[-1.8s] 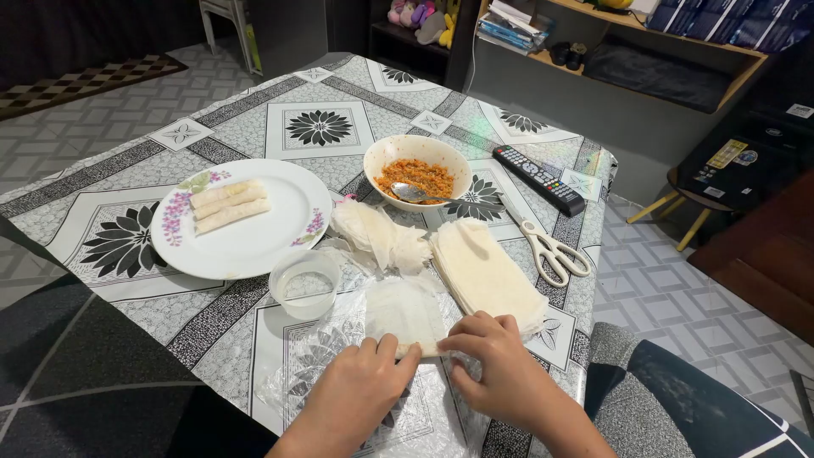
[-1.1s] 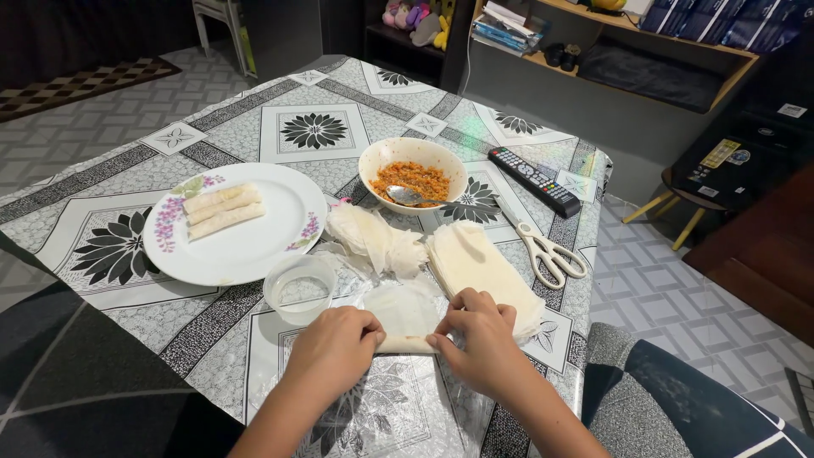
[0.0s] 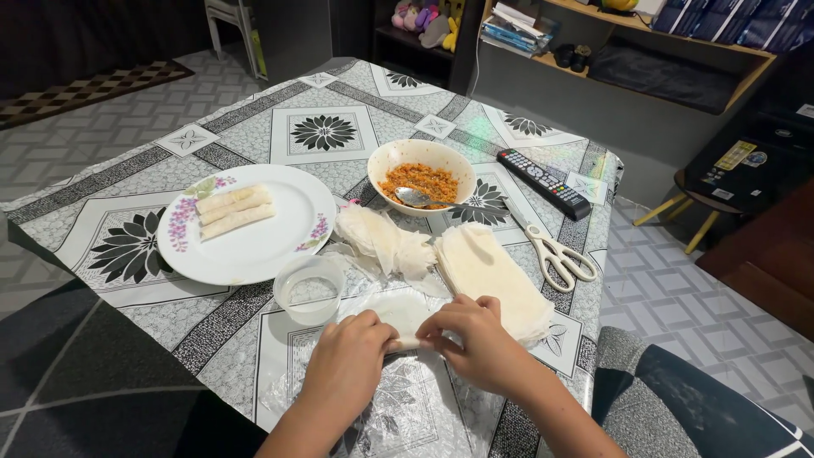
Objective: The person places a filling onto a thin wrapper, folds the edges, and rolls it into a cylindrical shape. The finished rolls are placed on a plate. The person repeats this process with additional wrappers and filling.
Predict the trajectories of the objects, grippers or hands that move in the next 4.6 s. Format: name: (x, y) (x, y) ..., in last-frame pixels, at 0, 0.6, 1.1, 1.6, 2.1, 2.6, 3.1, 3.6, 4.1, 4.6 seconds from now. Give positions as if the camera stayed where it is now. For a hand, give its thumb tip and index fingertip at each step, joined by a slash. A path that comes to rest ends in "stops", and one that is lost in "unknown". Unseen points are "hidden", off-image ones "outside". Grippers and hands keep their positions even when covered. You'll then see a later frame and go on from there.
white spring roll: (403, 342) (399, 341) (397, 329) (396, 324) (387, 323) (396, 324) (395, 327) (398, 329) (393, 330) (375, 311)
left hand: (393, 344)/(393, 343) (376, 368)/(376, 361) (384, 335)/(387, 325) (383, 323)/(391, 315) (389, 336)/(388, 314) (385, 331)/(382, 318) (385, 345)/(384, 316) (385, 335)/(397, 344) (380, 339)/(386, 324) (368, 311)/(372, 300)
right hand: (431, 345)/(422, 341) (412, 338)/(419, 336) (414, 329)/(413, 317) (411, 327)/(402, 309) (405, 330)/(395, 310) (409, 326)/(408, 322) (418, 316)/(407, 311) (421, 327)/(408, 317) (415, 331)/(405, 328) (408, 313)/(403, 319)

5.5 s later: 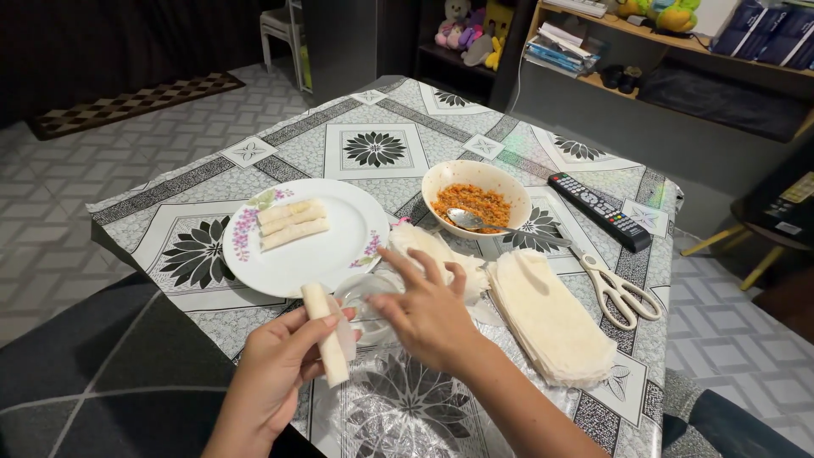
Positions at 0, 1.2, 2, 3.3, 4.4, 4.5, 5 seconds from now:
white spring roll: (326, 335) (357, 331) (337, 314) (323, 291) (322, 286) (330, 287) (339, 295)
left hand: (328, 312)/(342, 307) (362, 317)/(370, 298) (340, 298)/(348, 283) (320, 279)/(329, 260) (318, 277)/(327, 252) (325, 275)/(338, 253) (334, 284)/(348, 264)
right hand: (374, 301)/(369, 304) (369, 342)/(369, 282) (395, 297)/(378, 285) (384, 346)/(372, 300) (375, 368)/(371, 285) (358, 380)/(355, 291) (362, 359)/(360, 276)

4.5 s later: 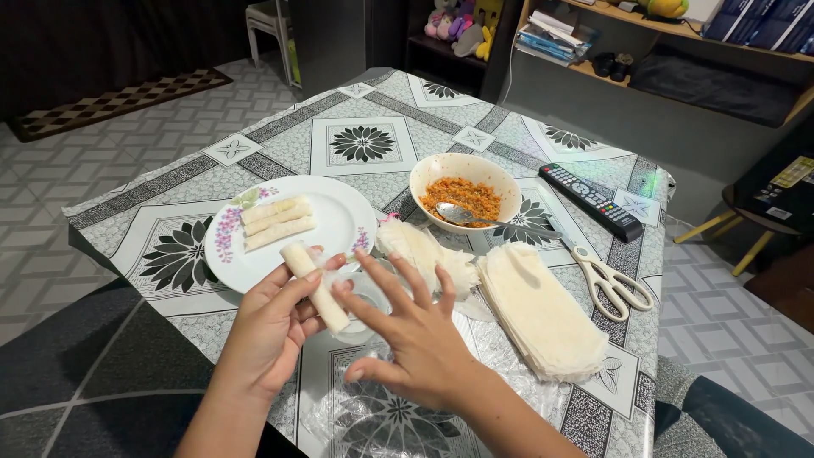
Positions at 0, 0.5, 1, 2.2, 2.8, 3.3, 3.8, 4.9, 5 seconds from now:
white spring roll: (315, 288) (325, 295) (332, 304) (328, 326) (339, 324) (338, 317) (345, 328) (379, 311) (397, 332)
left hand: (309, 276)/(324, 252) (319, 284)/(335, 263) (330, 293)/(346, 273) (330, 306)/(342, 279) (338, 308)/(355, 292) (340, 295)/(352, 285) (359, 319)/(367, 258) (381, 323)/(385, 327) (392, 347)/(395, 337)
right hand: (344, 380)/(340, 291) (347, 360)/(344, 275) (354, 344)/(354, 263) (359, 319)/(370, 298) (370, 308)/(354, 266) (379, 318)/(365, 274) (373, 313)/(352, 281) (399, 308)/(391, 296) (419, 330)/(407, 318)

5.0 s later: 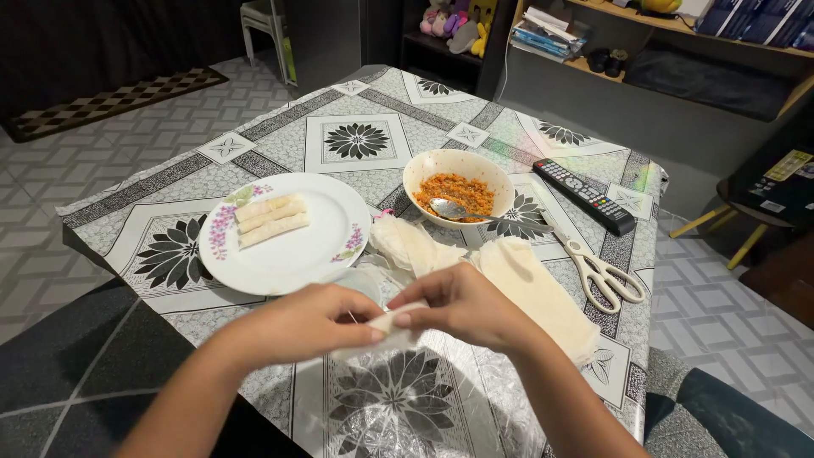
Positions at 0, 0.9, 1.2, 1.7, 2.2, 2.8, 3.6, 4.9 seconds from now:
white spring roll: (382, 324) (406, 382) (409, 380) (419, 380) (419, 371) (417, 382) (412, 369) (423, 360)
left hand: (376, 339)/(380, 330) (394, 385)/(398, 379) (401, 384)/(403, 372) (406, 384)/(407, 373) (406, 382)/(409, 373) (403, 394)/(397, 379) (388, 379)/(400, 373) (402, 400)/(409, 353)
right hand: (403, 322)/(393, 310) (420, 373)/(413, 371) (424, 372)/(421, 374) (436, 379)/(439, 372) (438, 377)/(432, 366) (437, 386)/(432, 368) (429, 377)/(418, 356) (432, 314)/(415, 283)

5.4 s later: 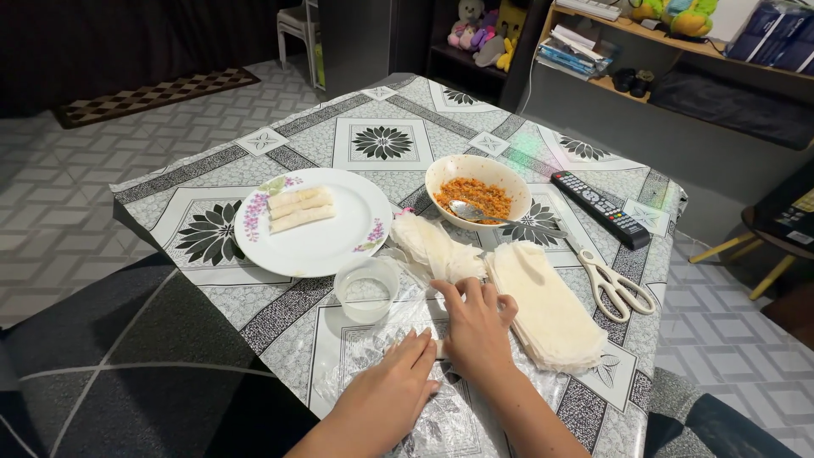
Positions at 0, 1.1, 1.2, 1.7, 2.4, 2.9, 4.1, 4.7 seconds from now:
white spring roll: (438, 349) (433, 349) (433, 348) (435, 349) (434, 331) (427, 333) (341, 279) (304, 223)
left hand: (433, 393)/(428, 348) (437, 371)/(436, 336) (427, 372)/(428, 337) (425, 362)/(424, 350) (422, 350)/(411, 280) (408, 339)/(406, 318) (317, 295)/(315, 276) (281, 233)/(276, 223)
right hand: (444, 331)/(433, 282) (459, 303)/(451, 281) (448, 345)/(444, 318) (451, 373)/(451, 340) (463, 341)/(457, 330) (462, 323)/(454, 327) (379, 277)/(370, 258) (327, 225)/(325, 215)

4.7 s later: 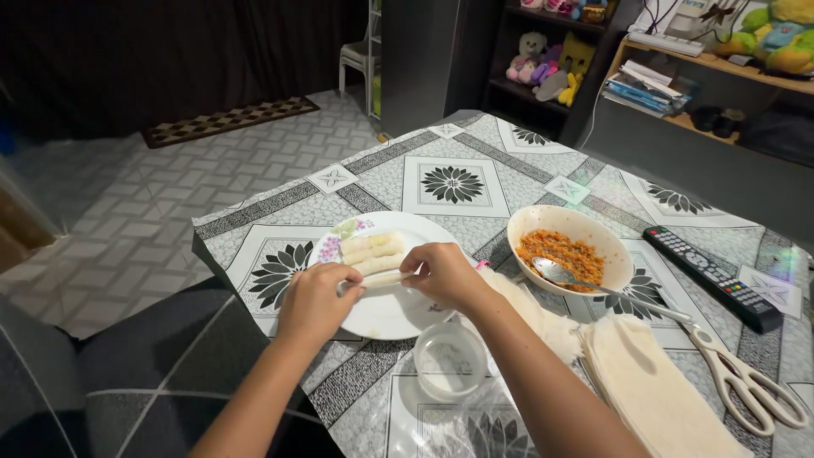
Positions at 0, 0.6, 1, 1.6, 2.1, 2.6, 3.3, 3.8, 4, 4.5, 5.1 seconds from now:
left hand: (360, 291)/(355, 279) (355, 267)/(354, 263) (368, 268)/(365, 260) (369, 269)/(364, 256) (370, 272)/(363, 254) (370, 277)/(361, 265) (371, 276)/(365, 263) (369, 277)/(356, 265) (366, 275)/(353, 260) (369, 297)/(358, 273) (365, 290)/(352, 273)
right hand: (407, 284)/(405, 272) (406, 259)/(399, 251) (397, 263)/(389, 256) (392, 263)/(397, 257) (409, 263)/(409, 247) (397, 267)/(411, 258) (396, 262)/(384, 262) (397, 266)/(399, 259) (398, 261)/(403, 252) (404, 293)/(404, 273) (403, 285)/(403, 267)

